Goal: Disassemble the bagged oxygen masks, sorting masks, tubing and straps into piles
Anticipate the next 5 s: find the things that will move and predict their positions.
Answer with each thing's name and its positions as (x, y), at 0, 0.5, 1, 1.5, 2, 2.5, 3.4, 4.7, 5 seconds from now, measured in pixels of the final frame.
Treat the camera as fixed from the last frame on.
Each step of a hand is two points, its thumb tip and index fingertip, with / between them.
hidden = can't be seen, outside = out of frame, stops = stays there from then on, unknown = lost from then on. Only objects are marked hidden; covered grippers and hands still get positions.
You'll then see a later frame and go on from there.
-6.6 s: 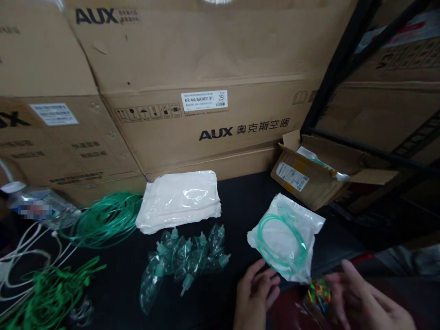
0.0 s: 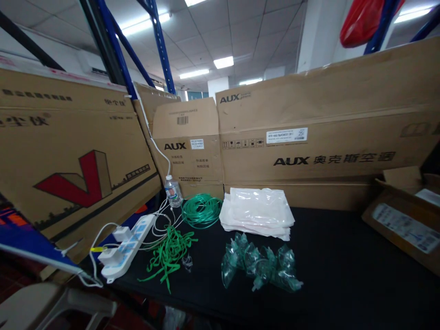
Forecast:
green oxygen mask: (287, 270) (287, 270) (326, 314) (289, 311) (275, 329) (265, 325) outside outside outside
metal nose clip: hidden hidden hidden hidden (266, 305) (258, 296) (251, 290) (253, 292) (256, 293)

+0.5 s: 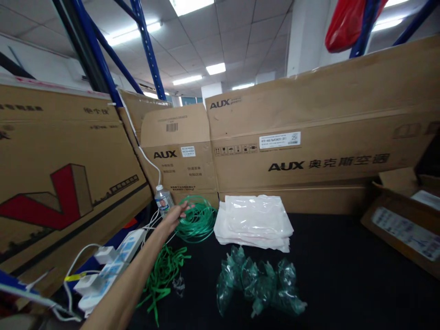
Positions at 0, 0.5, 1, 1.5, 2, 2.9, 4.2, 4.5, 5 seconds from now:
green oxygen mask: (289, 289) outside outside outside outside outside outside outside outside
metal nose clip: hidden hidden hidden outside (256, 329) (249, 318) (251, 322) (254, 322) (255, 324)
left hand: (192, 199)/(192, 200) (198, 207)/(196, 200) outside (260, 307)/(265, 328) outside/(245, 308) (243, 311)/(248, 314) (246, 315)/(248, 317) (249, 320)/(251, 321) (248, 320)/(250, 320)

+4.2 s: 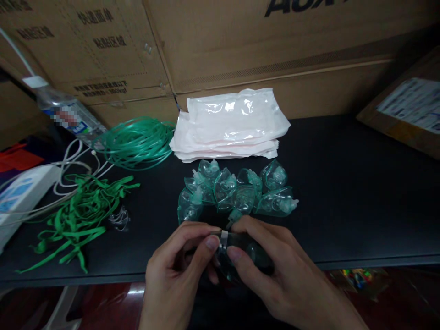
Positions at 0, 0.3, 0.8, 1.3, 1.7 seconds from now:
metal nose clip: (224, 241) (229, 240) (231, 242) (224, 243) (226, 250)
left hand: (216, 235)/(220, 237) (221, 239)/(223, 241) (220, 239)/(223, 240) (215, 236)/(218, 241) (225, 243)/(232, 240)
right hand: (228, 249)/(232, 259) (232, 247)/(242, 268) (231, 243)/(241, 269) (229, 261)/(227, 262) (232, 257)/(231, 268)

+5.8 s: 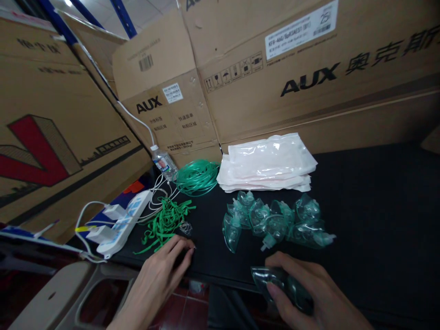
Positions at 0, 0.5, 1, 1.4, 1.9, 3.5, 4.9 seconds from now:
left hand: (190, 254)/(194, 252) (189, 242)/(188, 246) (195, 254)/(196, 250) (201, 250)/(198, 242) (197, 249)/(197, 244) (181, 225)/(183, 225) (197, 238)/(190, 223)
right hand: (274, 283)/(263, 280) (274, 284)/(263, 282) (270, 278)/(258, 263) (271, 277)/(261, 273) (272, 277)/(263, 281) (275, 279)/(262, 277) (275, 282)/(261, 273)

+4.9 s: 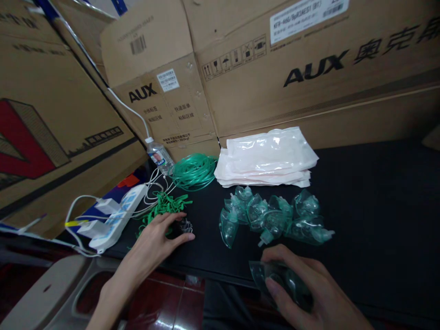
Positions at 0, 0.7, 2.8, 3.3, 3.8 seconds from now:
pile of green oxygen masks: (273, 217) (273, 217) (274, 206) (266, 214) (255, 226)
left hand: (193, 233)/(186, 217) (184, 231)/(184, 229) unknown
right hand: (272, 278)/(259, 270) (272, 277)/(259, 270) (304, 251)/(298, 194) unknown

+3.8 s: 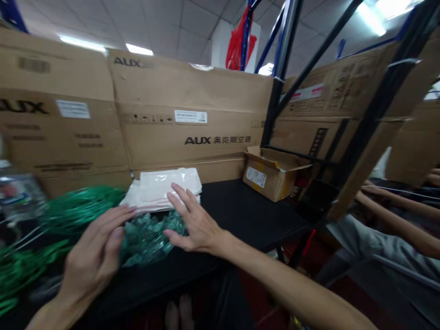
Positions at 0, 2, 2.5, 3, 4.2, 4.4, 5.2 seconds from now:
pile of green oxygen masks: (151, 237) (152, 245) (152, 245) (150, 244) (142, 234) stops
green oxygen mask: hidden (180, 238) (180, 238) (180, 233) (192, 230) (196, 226) (198, 225)

